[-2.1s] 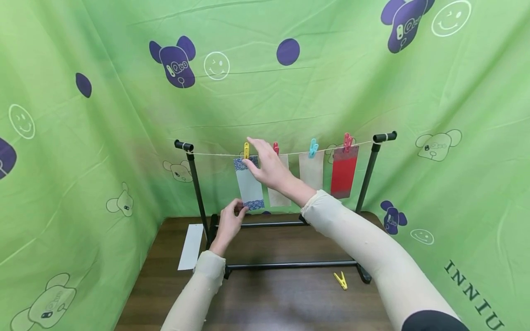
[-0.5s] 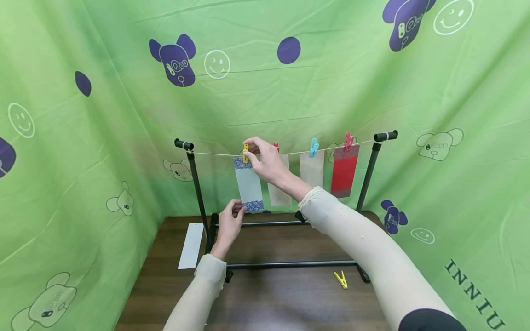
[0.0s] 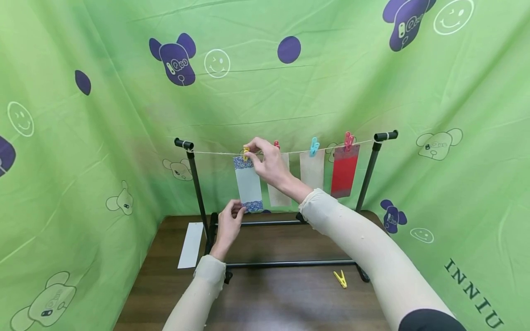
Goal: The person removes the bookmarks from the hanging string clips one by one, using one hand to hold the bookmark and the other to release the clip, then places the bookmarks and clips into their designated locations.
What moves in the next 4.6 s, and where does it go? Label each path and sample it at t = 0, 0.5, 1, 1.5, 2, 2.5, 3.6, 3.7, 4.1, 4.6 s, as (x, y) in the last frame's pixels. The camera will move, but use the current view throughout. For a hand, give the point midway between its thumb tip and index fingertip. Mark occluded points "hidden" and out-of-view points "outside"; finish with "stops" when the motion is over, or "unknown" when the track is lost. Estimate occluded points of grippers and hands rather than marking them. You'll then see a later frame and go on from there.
pale bookmark with blue patterned ends: (248, 185) (247, 185) (245, 186) (245, 187) (244, 189) (242, 192) (240, 198) (239, 198) (239, 201) (239, 206)
yellow clothespin: (246, 153) (247, 151) (248, 150) (252, 151) (256, 153) (264, 158) (279, 172) (280, 174) (284, 179) (287, 187)
left hand: (259, 206) (257, 207) (255, 208) (255, 210) (254, 212) (252, 215) (249, 221) (249, 221) (249, 224) (248, 228)
right hand: (259, 152) (261, 150) (262, 150) (267, 151) (270, 155) (277, 158) (291, 173) (292, 173) (296, 179) (300, 189)

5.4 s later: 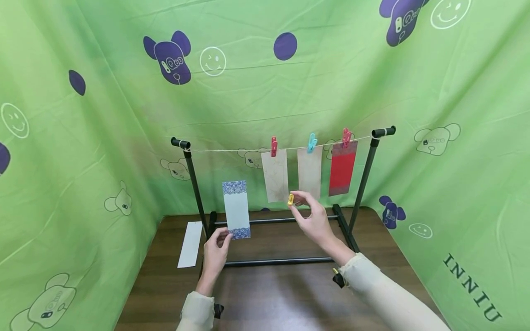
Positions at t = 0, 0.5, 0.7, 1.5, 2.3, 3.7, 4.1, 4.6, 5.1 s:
pale bookmark with blue patterned ends: (236, 210) (234, 212) (232, 214) (231, 221) (224, 229) (201, 243) (194, 246) (188, 247) (187, 246)
yellow clothespin: (291, 200) (296, 206) (297, 210) (306, 222) (317, 238) (329, 259) (329, 266) (328, 270) (328, 272)
left hand: (245, 233) (244, 235) (242, 237) (239, 243) (233, 252) (208, 265) (200, 269) (193, 270) (191, 268)
right hand: (304, 200) (308, 207) (309, 210) (318, 224) (331, 237) (342, 260) (343, 266) (343, 269) (341, 272)

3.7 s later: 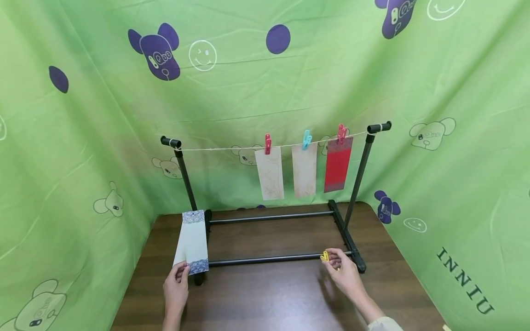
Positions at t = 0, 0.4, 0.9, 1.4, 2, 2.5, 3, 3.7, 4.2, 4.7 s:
pale bookmark with blue patterned ends: (195, 243) (188, 246) (182, 247) (181, 246) (183, 245) (184, 247) stops
yellow clothespin: (325, 257) (325, 263) (324, 266) (324, 269) stops
left hand: (203, 265) (195, 269) (188, 271) (186, 268) stops
right hand: (338, 257) (338, 263) (339, 266) (337, 269) stops

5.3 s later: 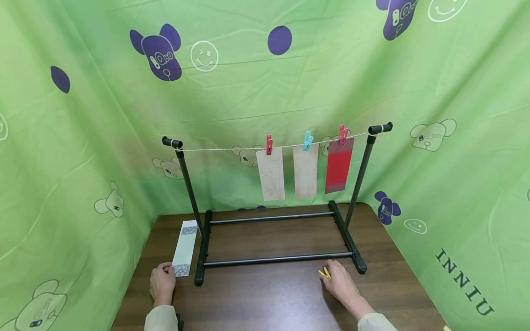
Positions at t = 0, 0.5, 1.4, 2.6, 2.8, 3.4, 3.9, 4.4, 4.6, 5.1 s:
left hand: (184, 267) (192, 265) (209, 260) (231, 244) (234, 241) (244, 233) (251, 225) (257, 219) (260, 216) (264, 212)
right hand: (337, 272) (336, 269) (329, 261) (325, 247) (324, 245) (321, 236) (318, 228) (315, 222) (312, 219) (308, 212)

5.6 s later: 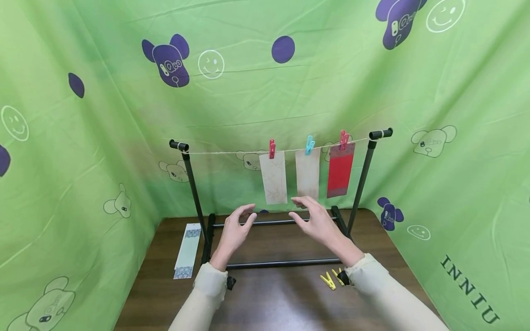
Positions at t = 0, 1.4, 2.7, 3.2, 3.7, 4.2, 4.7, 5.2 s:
left hand: (270, 210) (277, 201) (284, 200) (284, 204) (284, 205) stops
right hand: (305, 207) (299, 183) (295, 168) (295, 158) (292, 152) (287, 147) stops

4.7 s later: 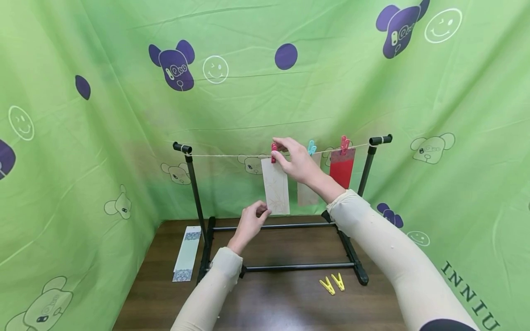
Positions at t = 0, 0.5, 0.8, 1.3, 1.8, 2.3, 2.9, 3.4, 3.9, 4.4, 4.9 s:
beige bookmark: (276, 187) (276, 187) (276, 187) (276, 187) (274, 187) (274, 188) (269, 189) (262, 191) (257, 198) (252, 203) (246, 206)
red clothespin: (274, 153) (274, 154) (274, 153) (274, 154) (275, 155) (278, 152) (280, 150) (285, 158) (291, 176) (299, 187) (303, 196)
left hand: (284, 210) (284, 211) (284, 211) (284, 210) (282, 211) (280, 212) (277, 213) (270, 217) (264, 223) (259, 228) (253, 232)
right hand: (287, 146) (286, 148) (286, 148) (288, 150) (289, 151) (292, 148) (295, 148) (300, 158) (306, 176) (312, 188) (315, 197)

